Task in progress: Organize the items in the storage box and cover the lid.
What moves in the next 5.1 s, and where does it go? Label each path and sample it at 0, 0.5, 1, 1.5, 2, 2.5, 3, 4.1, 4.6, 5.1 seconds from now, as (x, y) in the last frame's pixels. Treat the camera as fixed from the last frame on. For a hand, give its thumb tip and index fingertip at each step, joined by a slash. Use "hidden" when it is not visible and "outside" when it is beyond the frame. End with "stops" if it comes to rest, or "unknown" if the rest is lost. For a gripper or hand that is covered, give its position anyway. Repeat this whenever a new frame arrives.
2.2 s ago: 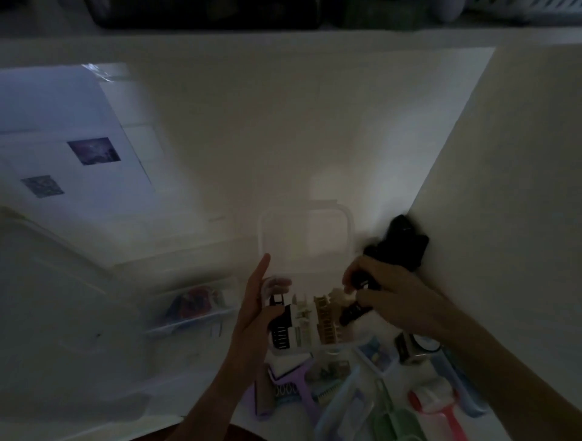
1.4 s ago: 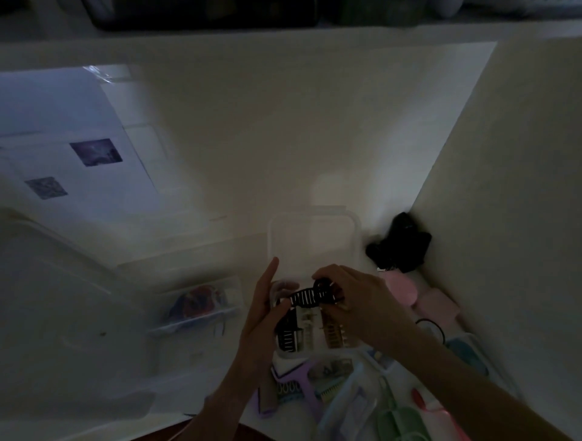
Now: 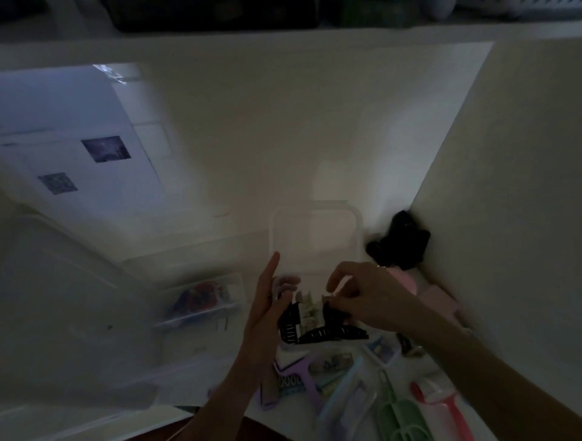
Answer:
small clear box with hinged lid: (318, 312) (313, 309) (316, 307) (315, 287) (316, 285) (318, 283) (319, 288) (315, 306) stops
long black hair clip: (333, 327) (329, 322) (324, 316) (322, 295) (323, 288) (325, 286) (328, 299) (328, 308) (323, 321) (332, 320)
left hand: (286, 290)/(278, 257) (277, 290)/(271, 258) (257, 267)/(273, 263) (295, 311)/(275, 259) (292, 293)/(277, 245) (300, 295)/(287, 254) (301, 329)/(262, 243) (304, 348)/(261, 260) stops
right hand: (329, 300)/(331, 297) (345, 268)/(346, 276) (374, 257)/(344, 263) (338, 303)/(338, 255) (335, 299)/(329, 254) (337, 297)/(333, 246) (351, 262)/(338, 243) (340, 309)/(328, 296) (336, 315)/(323, 308) (341, 307)/(325, 307)

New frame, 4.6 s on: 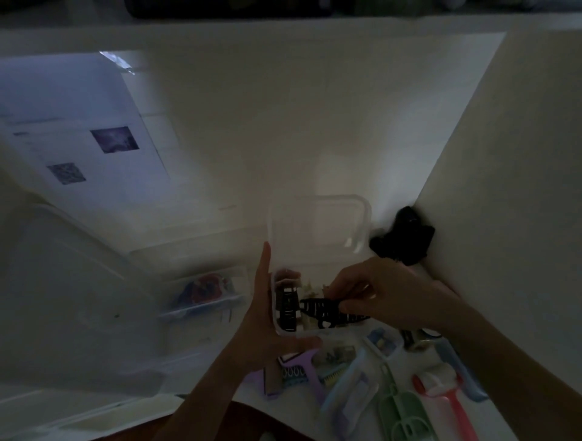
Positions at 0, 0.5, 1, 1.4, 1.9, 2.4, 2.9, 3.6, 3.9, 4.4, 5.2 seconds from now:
small clear box with hinged lid: (320, 298) (321, 299) (319, 301) (324, 295) (316, 290) (309, 286) (245, 317) (267, 282) (268, 277) (272, 284) (272, 284)
long black hair clip: (329, 311) (338, 311) (323, 321) (330, 317) (315, 299) (310, 291) (237, 330) hidden hidden hidden hidden
clear container with blue correction tapes: (472, 352) (472, 352) (472, 352) (472, 352) (472, 352) (472, 352) (472, 352) (472, 352) (472, 352) (472, 352) (485, 357)
left hand: (307, 340)/(267, 250) (308, 342)/(266, 251) (309, 344)/(269, 253) (307, 338)/(270, 255) (301, 333)/(284, 265) (292, 317)/(279, 264) (210, 313)/(212, 300) (248, 302)/(253, 292) (261, 299)/(266, 297) (384, 328)/(385, 317) (499, 368)/(466, 376)
right hand: (342, 306)/(329, 299) (347, 298)/(331, 297) (335, 307)/(322, 306) (381, 231)/(369, 231) (341, 304)/(341, 278) (332, 311)/(333, 270) (266, 302)/(275, 288) (275, 287)/(280, 290) (273, 287)/(275, 288) (424, 368)/(424, 369) (521, 381)/(531, 388)

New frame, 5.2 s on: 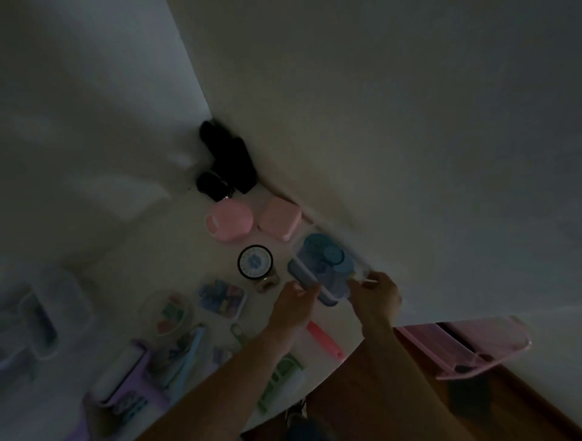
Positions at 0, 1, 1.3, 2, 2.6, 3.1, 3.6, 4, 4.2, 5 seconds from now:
blue-grey container lid: (318, 277) (343, 259) (286, 330) (230, 390) (157, 426) outside outside outside outside hidden
clear container with blue correction tapes: (326, 264) (295, 309) (256, 329) (234, 392) (163, 429) (16, 440) outside outside outside outside
left hand: (323, 281)/(308, 296) (283, 317)/(286, 311) (255, 329)/(271, 325) (216, 392)/(219, 372) outside/(108, 408) outside outside outside outside outside
right hand: (353, 276)/(366, 275) (351, 280)/(358, 272) (268, 390)/(284, 351) (237, 399)/(253, 357) (156, 400)/(139, 390) outside outside outside outside (166, 364)/(161, 360)

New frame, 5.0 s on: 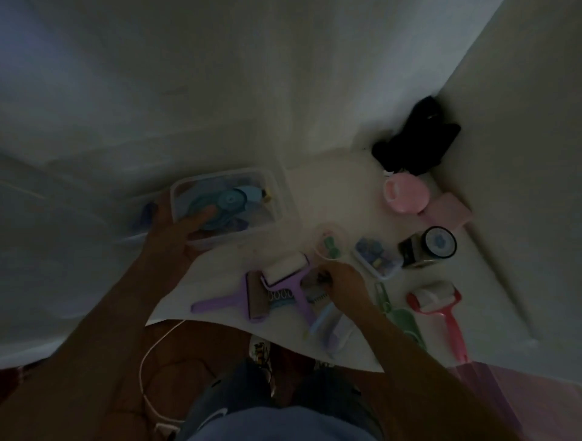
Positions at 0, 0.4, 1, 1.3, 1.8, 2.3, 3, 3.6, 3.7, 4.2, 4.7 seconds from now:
blue-grey container lid: hidden hidden (198, 202) (198, 202) (198, 202) (198, 202) (198, 202) (196, 187) (184, 187) (181, 209) (172, 224)
clear container with blue correction tapes: (226, 206) (246, 209) (315, 302) (339, 319) (333, 324) (319, 352) (225, 333) (107, 234) (103, 233) (105, 225) (170, 230)
small clear case of clips: (318, 278) (322, 263) (363, 231) (361, 286) (335, 321) (317, 344) (233, 318) (114, 223) (112, 222) (112, 211) hidden
left hand: (213, 212)/(211, 187) (232, 212)/(223, 185) (297, 292)/(285, 267) (332, 300)/(322, 292) (329, 321)/(322, 298) (305, 345)/(294, 317) (191, 319)/(199, 313) (71, 244)/(82, 236) (61, 239)/(62, 219) (68, 203)/(106, 198) (132, 214)/(129, 201)
right hand: (327, 284)/(319, 278) (335, 274)/(329, 266) (369, 247)/(372, 227) (377, 310)/(373, 278) (356, 336)/(352, 319) (345, 341)/(345, 324) (301, 292)/(301, 275) (211, 200)/(204, 193) (210, 197)/(205, 191) (200, 170)/(189, 164) (204, 181)/(198, 190)

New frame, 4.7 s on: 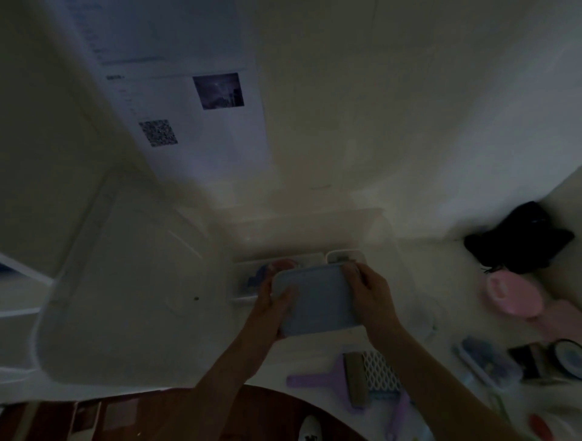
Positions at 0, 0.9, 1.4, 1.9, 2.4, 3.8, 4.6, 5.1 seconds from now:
blue-grey container lid: (316, 298) (318, 294) (313, 287) (319, 293) (322, 305) (338, 258) (342, 246) (348, 244)
clear container with blue correction tapes: (316, 304) (318, 299) (312, 292) (318, 299) (322, 310) (336, 267) (336, 271) (336, 263)
left hand: (293, 286)/(288, 273) (302, 287)/(295, 265) (288, 276)/(281, 263) (285, 269)/(289, 269) (287, 264)/(300, 265) (328, 252)/(340, 256) (317, 241)/(358, 242) (312, 237)/(355, 238)
right hand: (347, 264)/(339, 270) (350, 269)/(338, 267) (355, 276)/(355, 259) (364, 282)/(355, 267) (359, 278)/(349, 283) (322, 301)/(341, 247) (327, 282)/(338, 232) (328, 284)/(344, 230)

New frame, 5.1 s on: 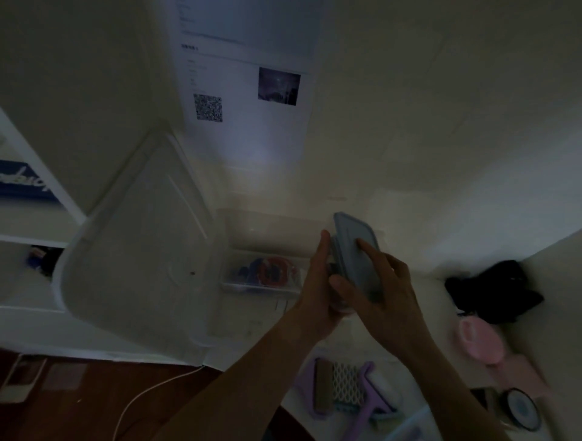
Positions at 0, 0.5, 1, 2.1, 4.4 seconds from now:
blue-grey container lid: (358, 255) (358, 252) (350, 274) (338, 286) (362, 287)
clear container with blue correction tapes: (344, 269) (352, 261) (349, 279) (336, 290) (358, 289)
left hand: (326, 241)/(362, 252) (345, 246)/(346, 243) (334, 235)/(333, 256) (322, 240)/(303, 270) (461, 325)/(457, 318)
right hand: (339, 284)/(359, 241) (343, 289)/(355, 241) (382, 254)/(365, 273) (353, 276)/(348, 302) (460, 347)/(462, 342)

